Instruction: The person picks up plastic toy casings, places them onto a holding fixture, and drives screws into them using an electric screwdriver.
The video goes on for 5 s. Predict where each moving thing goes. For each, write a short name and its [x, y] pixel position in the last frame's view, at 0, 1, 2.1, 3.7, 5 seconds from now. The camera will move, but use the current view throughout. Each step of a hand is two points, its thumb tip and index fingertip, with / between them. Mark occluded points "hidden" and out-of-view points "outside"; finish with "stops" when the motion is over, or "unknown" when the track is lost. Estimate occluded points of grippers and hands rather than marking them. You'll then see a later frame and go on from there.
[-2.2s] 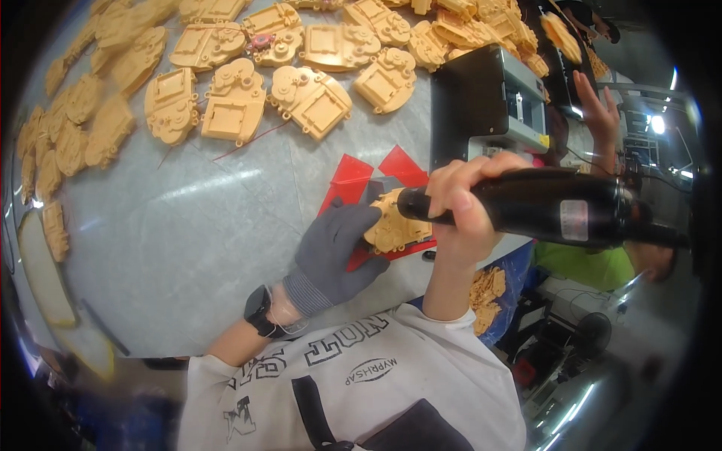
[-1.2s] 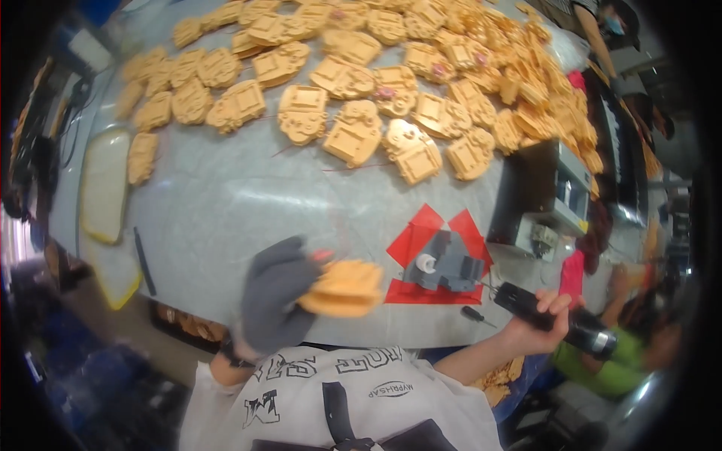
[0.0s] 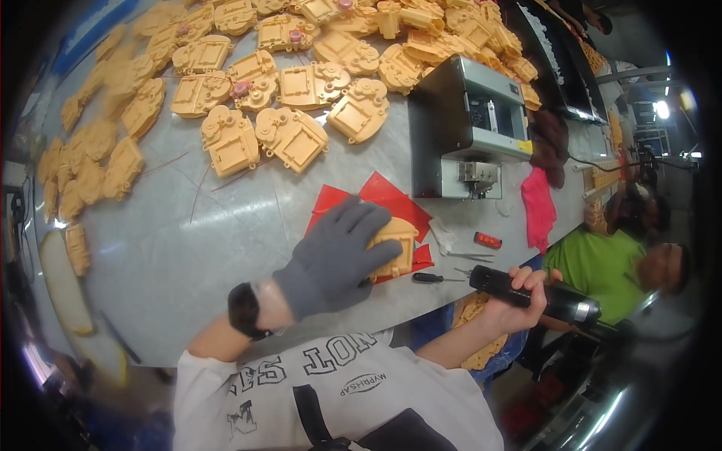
black electric screwdriver: [532, 294] [570, 216] [513, 321] [554, 243] [446, 331]
left hand: [362, 279]/[391, 247] [348, 281]/[340, 240] [347, 282]/[351, 243] [344, 277]/[347, 248] [345, 281]/[351, 242]
right hand: [540, 286]/[556, 268] [542, 192]/[562, 181] [455, 315]/[499, 290] [534, 222]/[559, 204] [376, 319]/[417, 294]

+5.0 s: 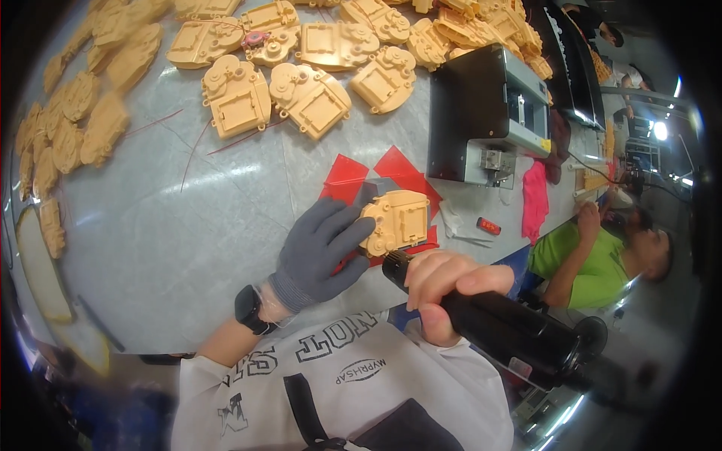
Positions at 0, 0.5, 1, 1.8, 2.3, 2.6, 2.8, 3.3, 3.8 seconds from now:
black electric screwdriver: [491, 321] [487, 326] [484, 325] [572, 252] [539, 269] [522, 241] [525, 235] [520, 228] [519, 229]
right hand: [413, 308]/[468, 284] [404, 310]/[453, 290] [401, 311]/[446, 290] [557, 233]/[582, 209] [469, 253]/[526, 212] [454, 226]/[503, 183] [446, 213]/[500, 181] [426, 206]/[481, 174] [438, 204]/[487, 177]

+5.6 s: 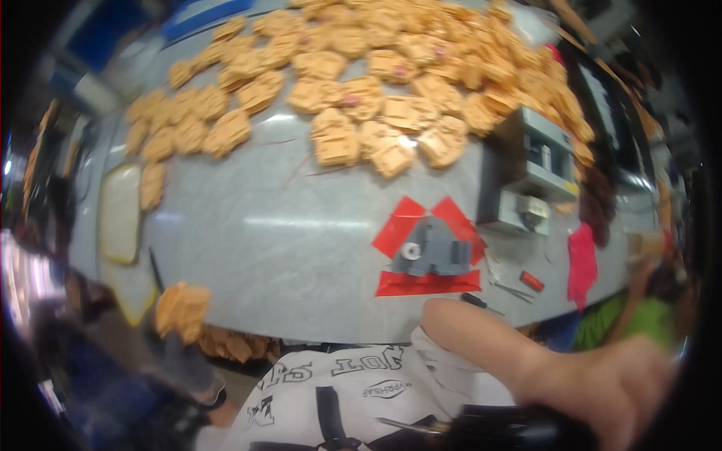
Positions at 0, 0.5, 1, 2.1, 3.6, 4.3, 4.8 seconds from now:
black electric screwdriver: hidden hidden [550, 355] [569, 344] [601, 222] [558, 298] [548, 293]
tan plastic toy casing: [183, 311] [251, 294] hidden hidden hidden hidden hidden
tan plastic toy casing: [152, 186] [152, 186] [152, 186] [461, 282] [441, 252] stops
left hand: [172, 329]/[152, 311] [241, 315]/[220, 311] [202, 343]/[196, 337] [450, 302]/[479, 258] [398, 266]/[394, 219] [401, 283]/[414, 234] [400, 280]/[412, 233]

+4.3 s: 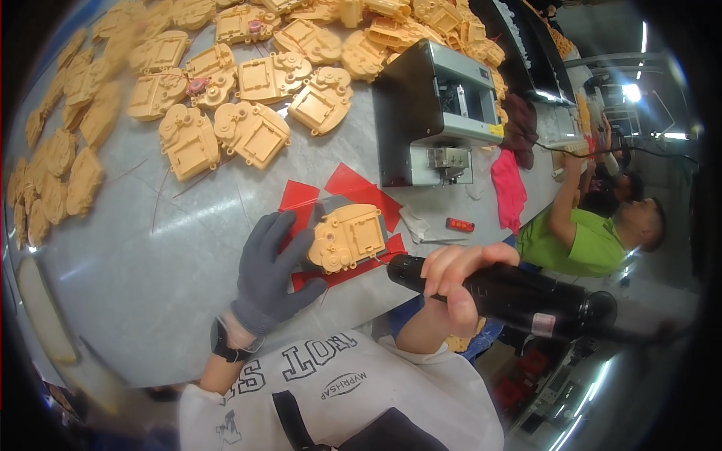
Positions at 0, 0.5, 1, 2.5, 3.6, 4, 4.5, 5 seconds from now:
black electric screwdriver: [505, 295] [491, 289] [490, 285] [473, 284] [509, 287] [456, 329] [435, 324] [426, 331]
left hand: [313, 281]/[306, 229] [311, 279]/[304, 228] [313, 279]/[305, 231] [314, 280]/[309, 238] [322, 280]/[323, 238] stops
right hand: [448, 296]/[494, 245] [441, 289]/[480, 246] [439, 277]/[482, 241] [413, 273]/[461, 250] [484, 292]/[531, 257] [398, 342]/[442, 312] [372, 323]/[411, 298] [349, 320]/[381, 303]

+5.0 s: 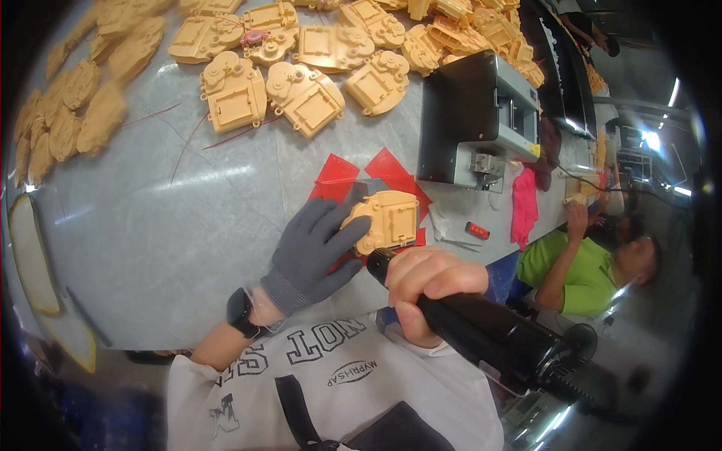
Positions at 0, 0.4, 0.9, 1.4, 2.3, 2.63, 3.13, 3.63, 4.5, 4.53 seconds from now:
black electric screwdriver: [472, 321] [530, 307] [567, 215] [523, 244] [518, 221] [512, 251] [502, 261] [496, 260] stops
left hand: [349, 261]/[362, 221] [353, 261]/[367, 221] [348, 260]/[361, 221] [351, 253]/[360, 228] [351, 255]/[359, 226] [347, 255]/[350, 226] [336, 254]/[339, 238] stops
right hand: [391, 304]/[436, 290] [500, 297]/[547, 277] [551, 195]/[568, 184] [469, 230]/[519, 198] [449, 205]/[496, 170] [471, 259]/[518, 206] [453, 279]/[497, 224] [452, 278]/[498, 221] [464, 280]/[505, 219] [466, 281]/[505, 219]

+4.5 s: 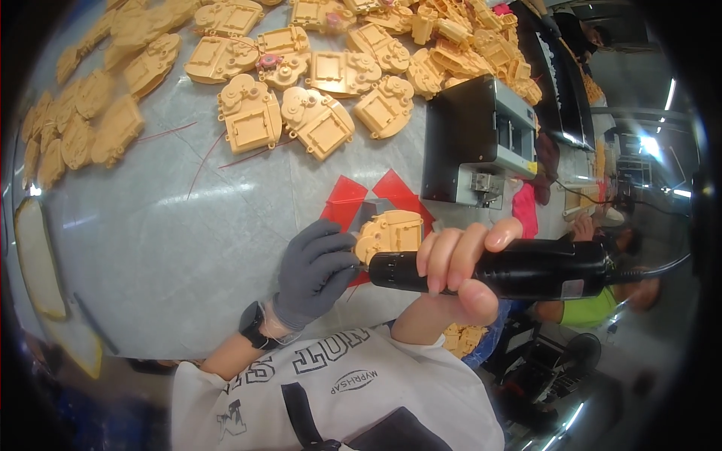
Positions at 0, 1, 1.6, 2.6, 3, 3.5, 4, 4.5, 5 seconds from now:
black electric screwdriver: [494, 269] [514, 257] [504, 247] [504, 245] [504, 240] [505, 239] [504, 241] [501, 237] [479, 289]
left hand: [349, 269]/[352, 258] [359, 274]/[367, 245] [356, 271]/[366, 244] [359, 278]/[367, 244] stops
right hand: [467, 291]/[501, 235] [465, 246]/[512, 218] [445, 237]/[489, 209] [448, 236]/[492, 205] [451, 231]/[492, 201] [455, 229]/[495, 198] [452, 233]/[489, 200] [436, 226]/[485, 199] [434, 275]/[496, 251]

